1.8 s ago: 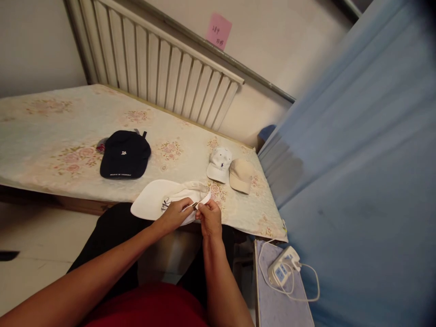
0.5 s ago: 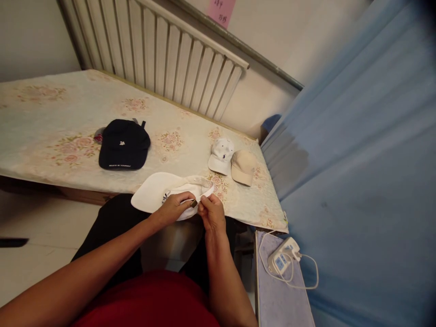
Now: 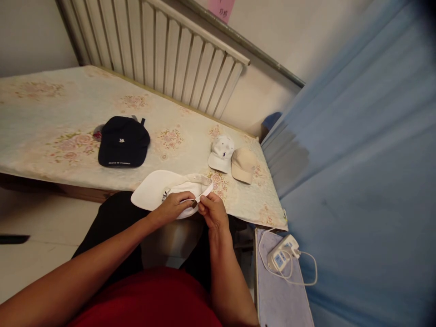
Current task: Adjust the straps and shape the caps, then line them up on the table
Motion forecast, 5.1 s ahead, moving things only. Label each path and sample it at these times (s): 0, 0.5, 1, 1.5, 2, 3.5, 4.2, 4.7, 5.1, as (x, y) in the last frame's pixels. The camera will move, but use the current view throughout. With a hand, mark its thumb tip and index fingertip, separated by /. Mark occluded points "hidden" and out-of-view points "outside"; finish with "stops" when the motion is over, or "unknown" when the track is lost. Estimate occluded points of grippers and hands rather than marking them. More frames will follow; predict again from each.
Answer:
left hand: (194, 201)/(195, 206) (194, 202)/(194, 207) (193, 202)/(194, 206) (193, 202)/(194, 207) (193, 203)/(194, 207) (197, 201)/(194, 205) (199, 203)/(199, 208) (198, 204)/(198, 210) (202, 206)/(200, 209)
right hand: (201, 196)/(202, 199) (199, 198)/(200, 200) (200, 195)/(202, 200) (201, 194)/(201, 199) (201, 195)/(205, 202) (194, 213)/(200, 207) (192, 214)/(194, 210) (192, 213)/(194, 213) (192, 210)/(193, 211)

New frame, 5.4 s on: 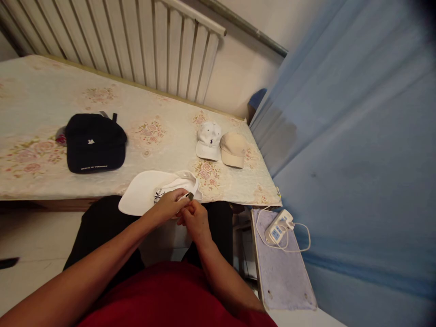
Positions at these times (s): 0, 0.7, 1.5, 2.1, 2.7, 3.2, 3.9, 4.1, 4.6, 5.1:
white cap with black CK logo: (160, 189) (163, 207) (164, 226) (166, 235) (169, 235) (172, 236) (177, 233) (177, 234) (178, 236) (177, 238)
left hand: (192, 200)/(190, 202) (181, 198)/(177, 203) (141, 195)/(149, 199) (148, 186)/(150, 197) (157, 200)/(153, 207) (163, 200)/(154, 209) (162, 211)/(161, 208) (162, 210)/(160, 210) (160, 214)/(160, 212) (162, 207)/(165, 212)
right hand: (182, 209)/(181, 209) (190, 186)/(181, 188) (186, 192)/(189, 193) (189, 195)/(194, 199) (192, 196)/(197, 200) (194, 196)/(200, 200) (198, 197)/(203, 201) stops

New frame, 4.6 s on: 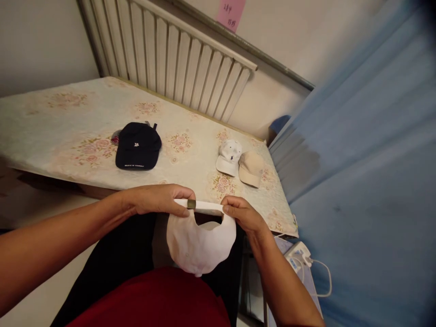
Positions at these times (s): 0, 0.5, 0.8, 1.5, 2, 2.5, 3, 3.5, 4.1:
white cap with black CK logo: (201, 239) (200, 241) (199, 240) (203, 220) (197, 205) (195, 204) (199, 201) stops
left hand: (190, 215)/(189, 213) (195, 209)/(194, 214) (192, 208)/(194, 212) (199, 202)/(202, 204) (203, 176)/(203, 175) (203, 181)/(202, 183) (189, 182)/(190, 182) (189, 182)/(196, 182) (186, 183)/(194, 183)
right hand: (222, 208)/(225, 213) (222, 208)/(224, 214) (221, 210)/(222, 214) (217, 177)/(214, 175) (207, 188)/(207, 190) (200, 192)/(201, 195) (198, 210)/(198, 212) (203, 208)/(202, 214) (202, 211)/(200, 213)

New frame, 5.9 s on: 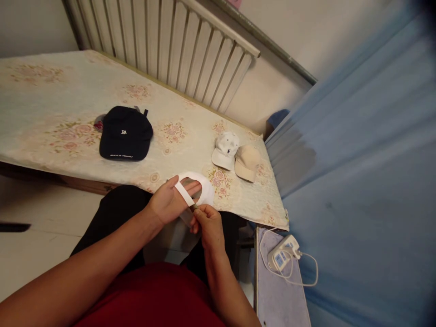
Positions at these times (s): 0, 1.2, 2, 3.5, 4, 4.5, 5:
left hand: (179, 178)/(188, 178) (184, 183)/(186, 179) (185, 183)/(187, 180) (185, 183)/(189, 179) (184, 183)/(187, 178) (183, 183)/(187, 177) (187, 182)/(193, 180)

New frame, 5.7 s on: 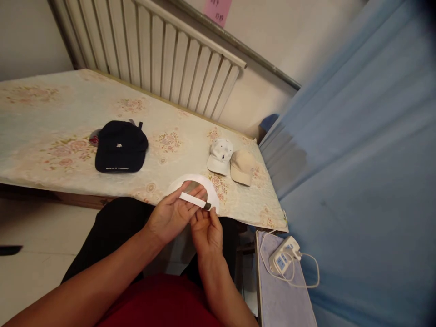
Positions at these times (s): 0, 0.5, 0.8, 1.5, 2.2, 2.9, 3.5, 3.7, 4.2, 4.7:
white cap with black CK logo: (195, 193) (194, 190) (196, 187) (197, 194) (196, 191) (207, 186) (207, 186) (206, 190) (198, 207) (195, 216)
left hand: (184, 189)/(190, 180) (180, 188)/(190, 180) (167, 176)/(181, 170) (190, 185)/(198, 179) (192, 188)/(199, 180) (198, 187)/(195, 173) (177, 173)/(191, 171) (171, 173)/(191, 173) (176, 183)/(193, 187) (179, 193)/(197, 199)
right hand: (213, 204)/(210, 200) (217, 202)/(213, 197) (224, 201)/(222, 197) (213, 195)/(217, 186) (209, 197)/(213, 185) (218, 194)/(217, 184) (223, 193)/(217, 185) (224, 196)/(218, 188) (219, 199)/(208, 195) (217, 208)/(206, 204)

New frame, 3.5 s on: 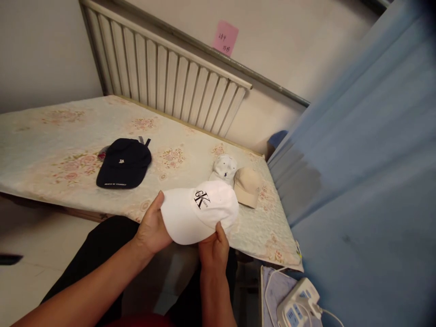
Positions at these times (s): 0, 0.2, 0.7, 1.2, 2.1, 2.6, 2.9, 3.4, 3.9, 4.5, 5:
white cap with black CK logo: (200, 210) (198, 215) (185, 235) (181, 247) stops
left hand: (167, 194)/(184, 191) (160, 195)/(184, 194) (163, 207)/(183, 211) (164, 219)/(185, 226) (167, 218)/(188, 224) (169, 221)/(187, 225) (170, 222)/(189, 229) (170, 224)/(189, 233) stops
right hand: (218, 220)/(213, 208) (219, 223)/(213, 212) (212, 227)/(200, 221) (208, 239)/(196, 232) (207, 238)/(192, 232) stops

